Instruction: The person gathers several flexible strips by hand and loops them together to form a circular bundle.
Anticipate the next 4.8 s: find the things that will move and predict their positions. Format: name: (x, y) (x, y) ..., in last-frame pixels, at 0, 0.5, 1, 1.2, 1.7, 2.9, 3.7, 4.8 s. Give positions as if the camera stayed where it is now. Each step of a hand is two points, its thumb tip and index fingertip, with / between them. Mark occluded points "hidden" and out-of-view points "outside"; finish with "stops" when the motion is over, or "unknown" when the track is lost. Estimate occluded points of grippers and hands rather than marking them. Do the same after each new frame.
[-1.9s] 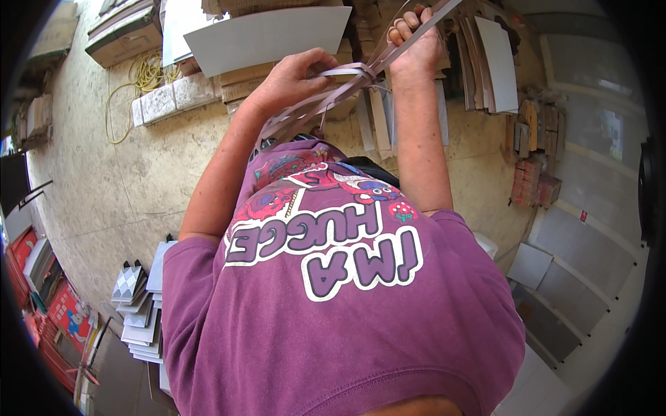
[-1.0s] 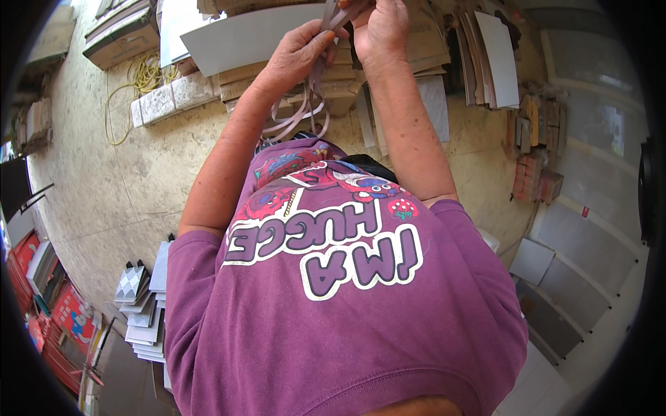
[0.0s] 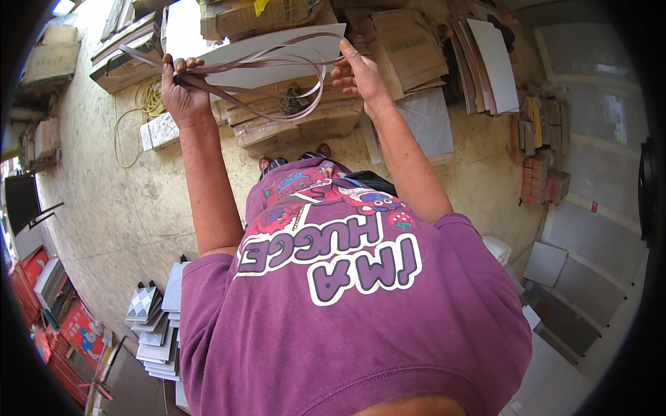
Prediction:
bundle of mauve plastic strips: (250, 73) (249, 74) (281, 83) (296, 88) (305, 95) (321, 91) (318, 91) (309, 81)
left hand: (164, 66)/(171, 57) (155, 65)/(159, 59) (192, 72)/(203, 68) (226, 80)/(240, 84) (276, 111)/(284, 118) (284, 123)/(282, 125) (275, 122)/(272, 125) (295, 101)/(298, 100)
right hand: (343, 46)/(337, 65) (316, 72)/(327, 65) (354, 57)/(348, 60) (370, 47)/(362, 48) (359, 54)/(353, 53) (355, 65)/(348, 57) (344, 78)/(340, 65) (328, 65)/(333, 56)

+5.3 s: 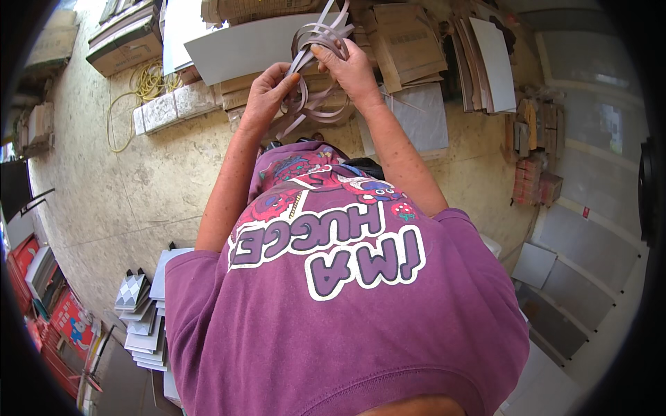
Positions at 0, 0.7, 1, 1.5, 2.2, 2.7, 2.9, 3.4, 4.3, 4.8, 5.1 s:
bundle of mauve plastic strips: (312, 62) (313, 67) (311, 68) (314, 72) (318, 75) (319, 74) (316, 77) (324, 76) (316, 75) stops
left hand: (296, 74)/(301, 73) (290, 76)/(297, 77) (290, 71)/(295, 70) (300, 82)/(304, 80) (300, 89)/(306, 87) (296, 89)/(302, 86) (296, 88)/(302, 86) (299, 90)/(304, 88) (302, 89)/(305, 89) (303, 93)/(306, 93) (300, 89)/(303, 88)
right hand: (317, 48)/(323, 50) (352, 34)/(333, 46) (332, 46)/(318, 60) (331, 47)/(316, 54) (352, 39)/(336, 45) (349, 40)/(339, 43) (341, 44)/(333, 50) (353, 42)/(346, 48) (336, 52)/(331, 60) (350, 44)/(339, 48) (336, 47)/(326, 56)

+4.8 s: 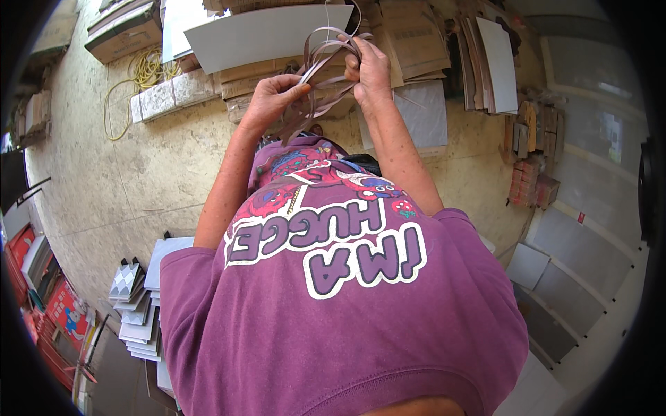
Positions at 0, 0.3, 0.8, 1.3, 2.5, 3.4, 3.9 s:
bundle of mauve plastic strips: (325, 69) (321, 69) (314, 70) (325, 67) (308, 67) (317, 62) (309, 66)
left hand: (306, 86)/(309, 86) (303, 82)/(306, 81) (306, 86)/(309, 85) (283, 77)/(283, 61) (237, 82)/(250, 72) (250, 84)/(268, 72) (239, 84)/(250, 74)
right hand: (357, 38)/(345, 41) (343, 41)/(332, 50) (314, 56)/(311, 68) (358, 35)/(349, 43) (377, 35)/(365, 46) (384, 37)/(363, 55) (359, 38)/(353, 64)

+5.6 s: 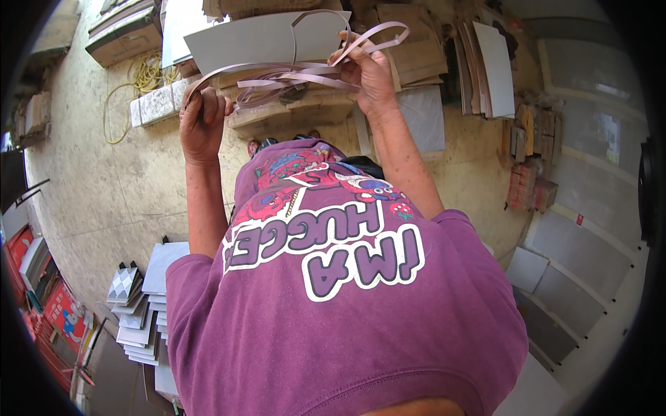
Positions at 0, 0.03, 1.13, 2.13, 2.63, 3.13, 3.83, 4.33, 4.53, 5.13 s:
bundle of mauve plastic strips: (291, 76) (291, 76) (291, 66) (287, 76) (293, 78) (293, 79) (305, 68) (317, 78) (321, 74) (325, 70)
left hand: (193, 96)/(205, 80) (193, 97)/(205, 80) (188, 97)/(195, 87) (185, 102)/(190, 89) (184, 97)/(190, 88) (177, 96)/(186, 87) (202, 103)/(207, 100) (248, 121)/(247, 102) (247, 116)/(256, 107) (240, 116)/(247, 125)
right hand: (351, 46)/(342, 34) (351, 44)/(345, 32) (387, 34)/(392, 28) (401, 47)/(393, 36) (411, 45)/(411, 35) (417, 47)/(418, 37) (424, 51)/(427, 44) (424, 51)/(430, 44) (425, 51)/(432, 45) (432, 54)/(438, 50)

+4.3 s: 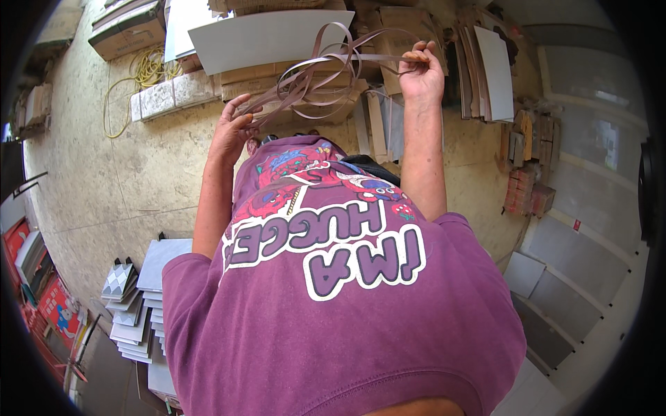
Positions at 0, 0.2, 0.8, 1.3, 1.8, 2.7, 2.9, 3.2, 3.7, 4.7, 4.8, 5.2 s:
bundle of mauve plastic strips: (321, 73) (324, 69) (329, 65) (310, 58) (300, 52) (294, 61) (294, 62) (305, 62) (307, 66) (310, 76) (308, 80) (303, 84)
left hand: (250, 114)/(249, 96) (249, 109)/(258, 100) (243, 107)/(249, 117) (195, 95)/(202, 97) (192, 96)/(197, 90) (195, 91)/(205, 78) (203, 90)/(210, 80) (210, 94)/(214, 87) (204, 94)/(208, 82) (265, 88)/(267, 67) (270, 90)/(273, 68) (288, 97)/(288, 69)
right hand: (426, 50)/(432, 44) (427, 51)/(433, 45) (434, 54)/(439, 49) (423, 39)/(422, 34) (405, 43)/(403, 27) (395, 42)/(393, 50) (408, 39)/(406, 48) (426, 37)/(421, 48) (421, 40)/(411, 46) (360, 38)/(350, 30) (346, 43)/(336, 35) (318, 75)/(305, 57)

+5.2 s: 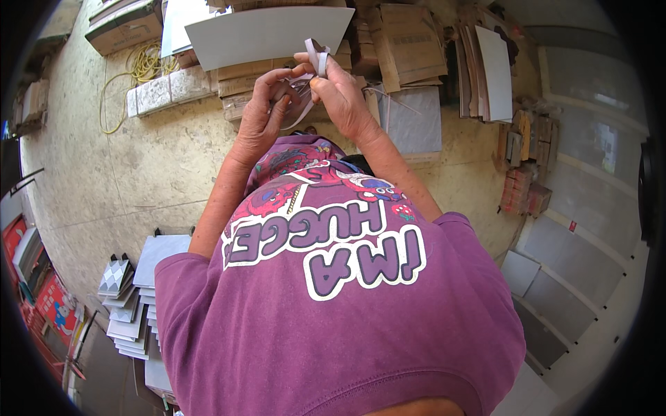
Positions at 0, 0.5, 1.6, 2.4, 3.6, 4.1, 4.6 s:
bundle of mauve plastic strips: (302, 85) (300, 90) (302, 104) (302, 117) (305, 105) (299, 97) (314, 79)
left hand: (287, 98)/(286, 69) (286, 108)/(285, 71) (311, 129)/(304, 120) (324, 155)/(323, 153) (314, 131)/(308, 128) (314, 129)/(308, 120) (267, 94)/(266, 86)
right hand: (318, 77)/(305, 58) (322, 101)/(318, 87) (313, 120)/(300, 97) (308, 123)/(305, 122) (333, 103)/(326, 105) (314, 107)/(314, 106) (340, 79)/(337, 79)

